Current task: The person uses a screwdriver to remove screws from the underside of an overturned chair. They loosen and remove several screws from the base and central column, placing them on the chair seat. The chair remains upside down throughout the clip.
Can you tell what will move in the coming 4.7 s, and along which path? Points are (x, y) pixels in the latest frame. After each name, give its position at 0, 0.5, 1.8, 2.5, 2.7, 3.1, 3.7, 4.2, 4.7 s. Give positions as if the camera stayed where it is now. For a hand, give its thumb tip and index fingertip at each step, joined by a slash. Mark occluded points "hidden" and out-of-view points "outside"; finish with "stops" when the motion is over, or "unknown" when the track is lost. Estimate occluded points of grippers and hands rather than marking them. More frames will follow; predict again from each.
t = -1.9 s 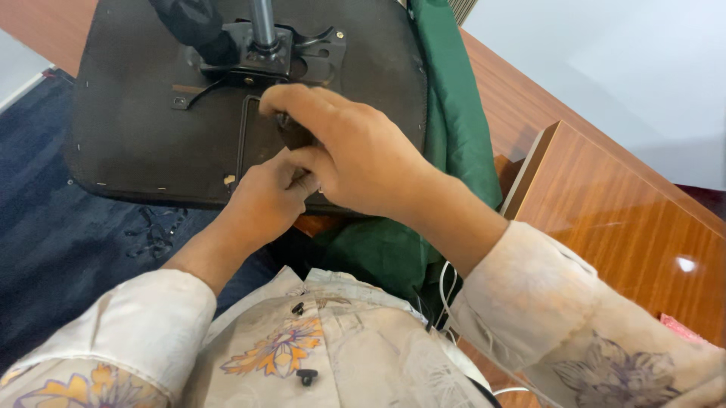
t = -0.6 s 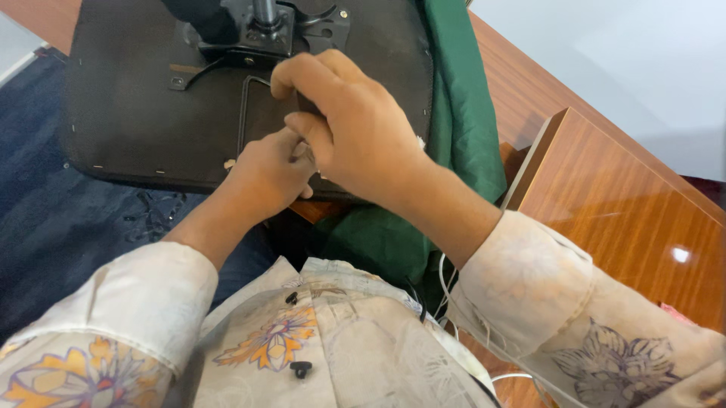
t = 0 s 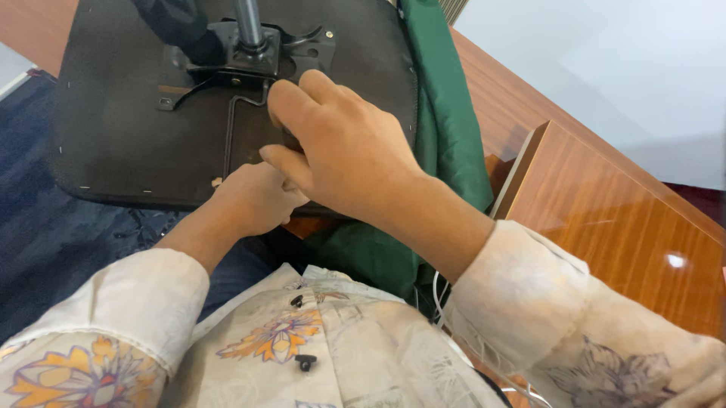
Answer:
black-handled screwdriver: (290, 141) (321, 166) (304, 194) (306, 132) (313, 136) (314, 127) (304, 136) (346, 120) (360, 125)
black office chair seat: (238, 74) (238, 74) (238, 74) (238, 74) (238, 74) (238, 74) (238, 74) (238, 74) (229, 61)
left hand: (308, 195)/(287, 205) (302, 193)/(305, 179) (304, 211)/(301, 193) (312, 153)/(316, 139) (313, 158)/(318, 143) (324, 152)/(308, 136) (313, 159)/(313, 127) (311, 159)/(318, 135) (109, 160)/(61, 145)
right hand: (269, 156)/(288, 120) (318, 153)/(336, 131) (312, 186)/(287, 150) (300, 144)/(296, 114) (308, 149)/(300, 116) (294, 128)/(293, 96) (299, 156)/(284, 112) (326, 117)/(346, 77) (348, 168)/(381, 161)

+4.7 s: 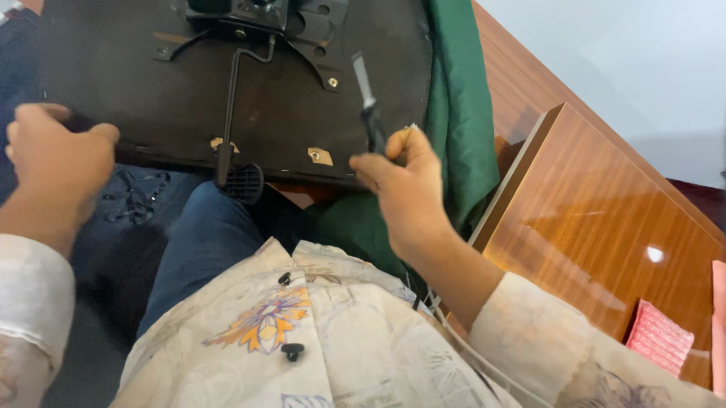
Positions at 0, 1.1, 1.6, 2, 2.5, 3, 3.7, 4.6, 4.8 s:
black-handled screwdriver: (371, 113) (390, 121) (368, 117) (402, 87) (383, 101) (434, 76) (457, 84) (477, 62) (472, 66)
black office chair seat: (238, 40) (254, 43) (253, 38) (254, 34) (251, 36) (263, 25) (264, 29) (259, 47) (259, 47)
left hand: (109, 137)/(59, 118) (129, 143)/(72, 130) (105, 128)/(112, 146) (160, 158)/(159, 168) (139, 132)/(141, 159) (199, 159)/(195, 167) (204, 134)/(177, 147) (267, 181)/(254, 187) (223, 140)/(215, 147)
right hand: (356, 156)/(389, 150) (370, 164)/(394, 117) (356, 166)/(369, 117) (390, 129)/(401, 81) (353, 127)/(381, 108) (404, 112)/(434, 80) (417, 109)/(450, 90) (438, 102)/(477, 67) (431, 103)/(481, 57)

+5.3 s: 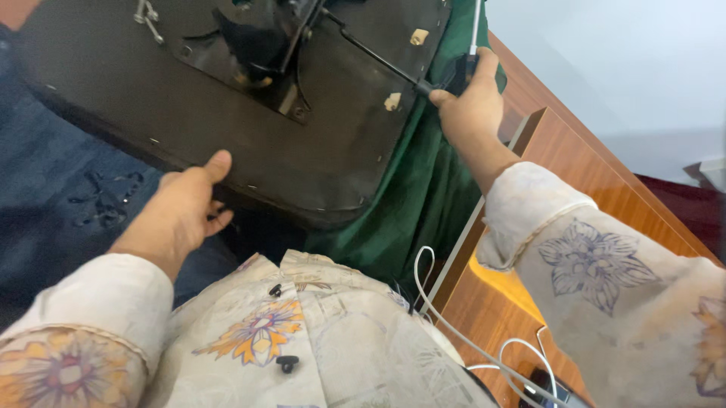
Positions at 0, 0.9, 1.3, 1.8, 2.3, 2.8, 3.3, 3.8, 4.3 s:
black-handled screwdriver: (471, 59) (341, 161) (342, 155) (338, 160) (340, 159) (340, 161) (348, 157) (339, 134) (340, 108)
black office chair seat: (250, 51) (263, 51) (265, 64) stops
bunch of silver screws: (147, 19) (147, 19) (159, 43) hidden hidden hidden (216, 121) stops
silver screw: hidden hidden hidden hidden hidden hidden (292, 130) (301, 139) (308, 114)
left hand: (224, 157)/(210, 172) (135, 74)/(116, 27) (144, 73)/(146, 37) (173, 127)/(182, 110) (194, 126)/(193, 116) (216, 122)/(209, 106) (285, 132)/(277, 115) (292, 148)/(293, 129) (286, 181)/(290, 152)
right hand: (434, 94)/(479, 46) (344, 194)/(348, 155) (345, 187)/(349, 149) (340, 195)/(344, 155) (342, 193)/(346, 153) (343, 196)/(346, 159) (317, 166)/(319, 157) (305, 140)/(309, 138) (311, 110)/(312, 112)

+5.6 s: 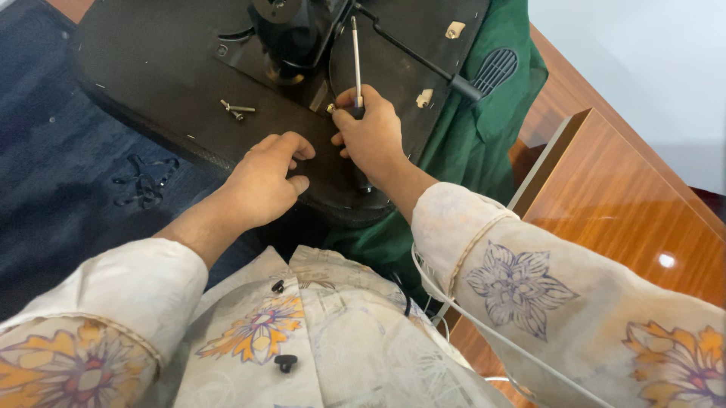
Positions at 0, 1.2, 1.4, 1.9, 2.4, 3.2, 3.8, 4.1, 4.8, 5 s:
black-handled screwdriver: (358, 104) (348, 104) (347, 105) (340, 157) (393, 101) (375, 92) (337, 80) (327, 72) (320, 59) (318, 56)
silver screw: (331, 108) (328, 105) (328, 106) (322, 114) (322, 114) (321, 119) (322, 116) (319, 117) (327, 109) (330, 105)
left hand: (303, 182)/(308, 154) (303, 185)/(307, 156) (302, 184)/(306, 155) (299, 161)/(302, 102) (316, 163)/(297, 103) (308, 181)/(311, 118) (306, 181)/(308, 117) (307, 186)/(309, 121) (305, 191)/(310, 137) (306, 191)/(311, 137)
right hand: (335, 112)/(337, 107) (323, 116)/(342, 113) (327, 113)/(335, 101) (325, 184)/(318, 147) (397, 105)/(408, 69) (387, 93)/(401, 53) (343, 61)/(344, 30) (325, 52)/(332, 14) (310, 36)/outside (311, 29)/outside

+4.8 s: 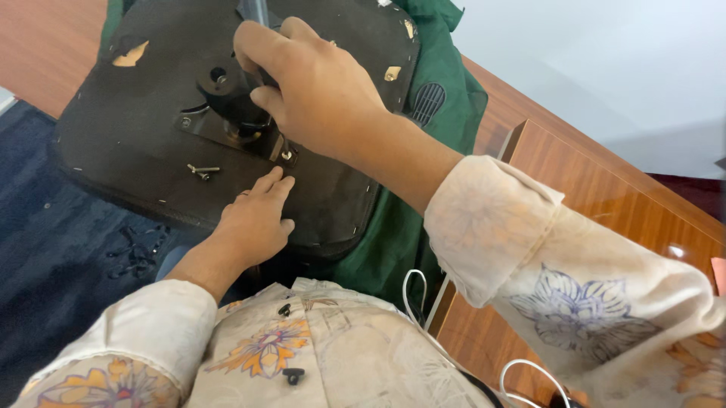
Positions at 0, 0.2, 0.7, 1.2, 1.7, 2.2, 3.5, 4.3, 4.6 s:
black-handled screwdriver: (276, 113) (273, 111) (293, 96) (299, 99) (299, 104) (306, 106) (300, 104) (286, 123) (275, 114)
left hand: (289, 229)/(287, 178) (289, 228)/(289, 178) (292, 237)/(294, 187) (290, 237)/(293, 192) (290, 231)/(294, 194) (289, 232)/(293, 197) (316, 147)/(295, 117) (296, 135)/(301, 122) (303, 135)/(299, 124)
right hand: (265, 96)/(257, 63) (265, 90)/(243, 56) (300, 75)/(277, 41) (297, 77)/(278, 41) (298, 87)/(300, 57) (312, 94)/(316, 69) (295, 99)/(298, 63) (277, 116)/(248, 84) (269, 109)/(251, 61)

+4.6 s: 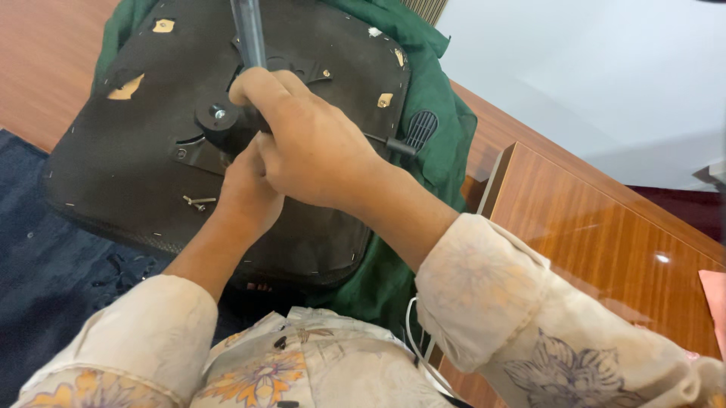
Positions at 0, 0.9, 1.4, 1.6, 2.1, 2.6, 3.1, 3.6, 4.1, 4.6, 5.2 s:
black-handled screwdriver: (265, 142) (270, 140) (266, 144) (274, 145) (263, 157) (267, 147) (267, 142) (269, 143) (261, 137) (284, 131) (277, 131)
left hand: (293, 160)/(290, 148) (286, 160)/(289, 150) (289, 161)/(283, 154) (288, 210)/(277, 168) (282, 229)/(273, 181) (281, 236)/(279, 187) (284, 237)/(289, 206) (285, 233)/(288, 204) (288, 131)/(271, 109) (304, 157)/(290, 130) (292, 151)/(289, 134)
right hand: (258, 141)/(240, 97) (272, 154)/(266, 125) (259, 132)/(258, 115) (267, 121)/(270, 93) (281, 155)/(244, 117) (289, 132)/(264, 115) (279, 123)/(252, 101) (288, 122)/(264, 102) (263, 143)/(247, 109) (281, 151)/(293, 114) (282, 147)/(262, 121)

